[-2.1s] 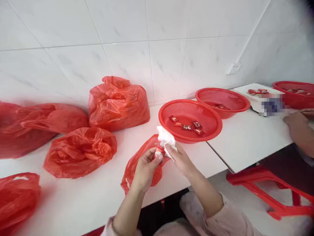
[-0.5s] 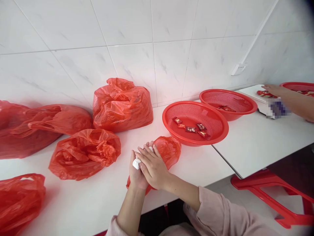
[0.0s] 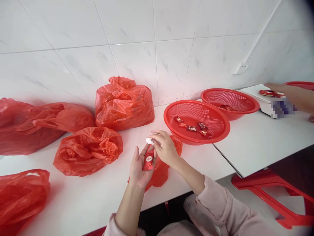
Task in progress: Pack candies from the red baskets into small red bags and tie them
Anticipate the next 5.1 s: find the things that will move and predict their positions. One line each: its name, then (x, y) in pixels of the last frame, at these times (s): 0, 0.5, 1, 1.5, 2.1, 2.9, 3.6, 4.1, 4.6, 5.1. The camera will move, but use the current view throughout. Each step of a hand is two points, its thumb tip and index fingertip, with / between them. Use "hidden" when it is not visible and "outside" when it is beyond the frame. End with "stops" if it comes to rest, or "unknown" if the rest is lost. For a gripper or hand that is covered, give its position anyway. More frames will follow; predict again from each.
white tissue: (150, 141) (143, 144) (152, 138) (149, 146) (142, 135) (142, 135) (142, 135) (140, 140) (132, 148) (139, 140)
small red plastic bag: (161, 167) (161, 167) (161, 167) (161, 167) (161, 167) (162, 168) (172, 160) stops
dark red candy packet: (192, 128) (192, 128) (192, 128) (192, 128) (178, 140) (155, 158) (130, 169) (125, 163) (134, 159) (144, 154)
left hand: (139, 146)/(150, 143) (143, 146)/(148, 144) (147, 146)/(139, 136) (144, 145)/(146, 143) (141, 165)/(140, 155) (145, 175)/(143, 160) (125, 162)/(139, 157) (116, 158)/(127, 149) (133, 147)/(137, 140) (141, 149)/(147, 144)
right hand: (153, 140)/(147, 139) (147, 140)/(143, 142) (151, 134)/(148, 137) (157, 142)/(150, 137) unknown

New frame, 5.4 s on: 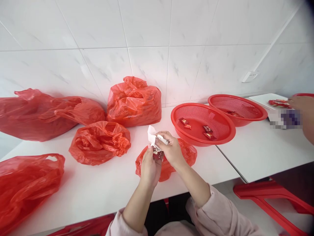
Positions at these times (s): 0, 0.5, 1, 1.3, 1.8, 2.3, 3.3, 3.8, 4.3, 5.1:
white tissue: (153, 136) (162, 139) (171, 134) (170, 134) (166, 165) (152, 158) (164, 132) (176, 136) (155, 154) (154, 154)
dark red candy packet: (158, 151) (161, 156) (169, 152) (165, 148) (155, 146) (161, 146) (164, 151) (169, 149) (155, 139) (153, 138)
left hand: (151, 143)/(158, 140) (154, 143)/(161, 139) (161, 144)/(170, 140) (156, 141)/(162, 135) (147, 137)/(156, 131) (145, 138)/(160, 132) (153, 140)/(166, 136) (173, 149)/(172, 146) (151, 139)/(154, 133) (147, 139)/(160, 135)
right hand: (155, 138)/(154, 138) (163, 142)/(162, 133) (172, 128)/(171, 135) (173, 138)/(170, 129) (170, 161)/(165, 165) (157, 168)/(150, 152) (167, 138)/(160, 132) (181, 134)/(177, 140) (166, 159)/(157, 152) (157, 161)/(150, 147)

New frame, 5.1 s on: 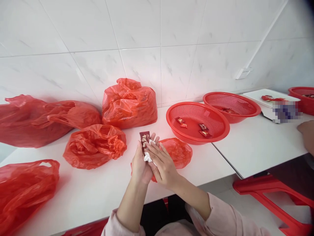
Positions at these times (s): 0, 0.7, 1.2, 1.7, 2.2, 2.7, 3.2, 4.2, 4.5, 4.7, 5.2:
white tissue: (149, 155) (158, 131) (156, 135) stops
small red plastic bag: (173, 153) (173, 153) (173, 153) (173, 153) (173, 153) (173, 153) (173, 153) (162, 163) (162, 162) (162, 161) (162, 163)
dark red candy packet: (145, 139) (151, 146) (161, 154) stops
red and gold candy packet: (205, 134) (205, 134) (205, 134) (205, 134) (172, 134) (162, 159) stops
dark red candy packet: (203, 127) (203, 127) (203, 127) (203, 127) (203, 127) (203, 127) (202, 126) (166, 167) stops
small orange-red candy: (184, 125) (184, 125) (184, 125) (184, 125) (184, 125) (184, 125) (184, 125) (183, 122) (182, 121) (169, 136) (156, 173)
left hand: (140, 140)/(154, 135) (151, 146)/(156, 142) (157, 158)/(160, 156) (118, 167)/(124, 160) (111, 161)/(135, 148) (123, 173)/(123, 175) (114, 165)/(117, 166) (145, 173)/(139, 162) (140, 170)/(135, 162) (141, 165)/(135, 158) (137, 167)/(131, 159)
right hand: (151, 162)/(143, 149) (156, 126)/(155, 127) (164, 112)/(165, 111) (200, 133)/(201, 131) (178, 135)/(168, 128) (190, 115)/(185, 111) (198, 129)/(198, 129) (178, 125)/(178, 123) (179, 123)/(178, 122) (168, 143)/(165, 141) (177, 119)/(176, 116)

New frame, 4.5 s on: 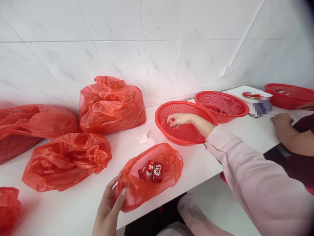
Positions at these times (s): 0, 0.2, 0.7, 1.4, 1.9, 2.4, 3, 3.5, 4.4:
small red plastic bag: (150, 176) (150, 175) (149, 180) (146, 181) (145, 187) (150, 211) (158, 230) outside (162, 206)
small orange-red candy: (172, 122) (157, 141) (145, 185) (145, 185) (145, 185) hidden hidden hidden hidden
red candy packet with pale picture: (170, 120) (170, 120) (167, 118) (159, 133) (140, 181) hidden hidden hidden hidden
left hand: (125, 186)/(120, 175) (127, 181)/(120, 170) (121, 185)/(114, 173) (120, 190)/(115, 179) (100, 198)/(101, 200) (85, 184)/(96, 175) (70, 185)/(79, 179) outside/(71, 183) (155, 149)/(154, 162)
right hand: (168, 124)/(168, 123) (156, 151)/(154, 148) (166, 120)/(166, 117) (159, 137)/(158, 133) (178, 180)/(179, 172) (198, 175)/(207, 179) (203, 165)/(203, 158) (197, 125)/(188, 120) (156, 156)/(153, 148)

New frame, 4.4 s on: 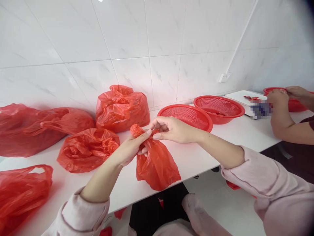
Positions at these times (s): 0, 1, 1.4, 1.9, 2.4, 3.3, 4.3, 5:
small red plastic bag: (156, 163) (155, 164) (157, 159) (150, 178) (155, 170) (159, 169) (153, 173) (155, 174)
left hand: (153, 130)/(152, 140) (145, 143)/(151, 135) (128, 166)/(133, 165) (143, 157)/(147, 148) (146, 167)/(149, 156) (153, 177)/(159, 166) (125, 160)/(136, 159) (151, 152)/(156, 154)
right hand: (154, 135)/(152, 131) (154, 139)/(155, 147) (172, 140)/(173, 146) (150, 161)/(151, 156) (161, 160)/(160, 149) (162, 168)/(159, 157) (168, 148)/(164, 144) (167, 141)/(166, 139)

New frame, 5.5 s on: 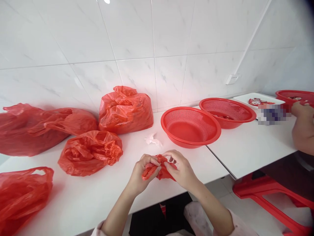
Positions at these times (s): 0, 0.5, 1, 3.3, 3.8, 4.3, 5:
small red plastic bag: (160, 168) (158, 178) (154, 190) hidden hidden hidden hidden
crumpled red plastic bag: (109, 150) (109, 150) (109, 150) (109, 150) (109, 150) (109, 150) (151, 170)
right hand: (169, 164)/(163, 160) (160, 172)/(159, 169) (159, 165)/(157, 169) (156, 187)/(156, 190) (156, 187)/(155, 189) (131, 170)/(125, 165) (169, 152)/(170, 150)

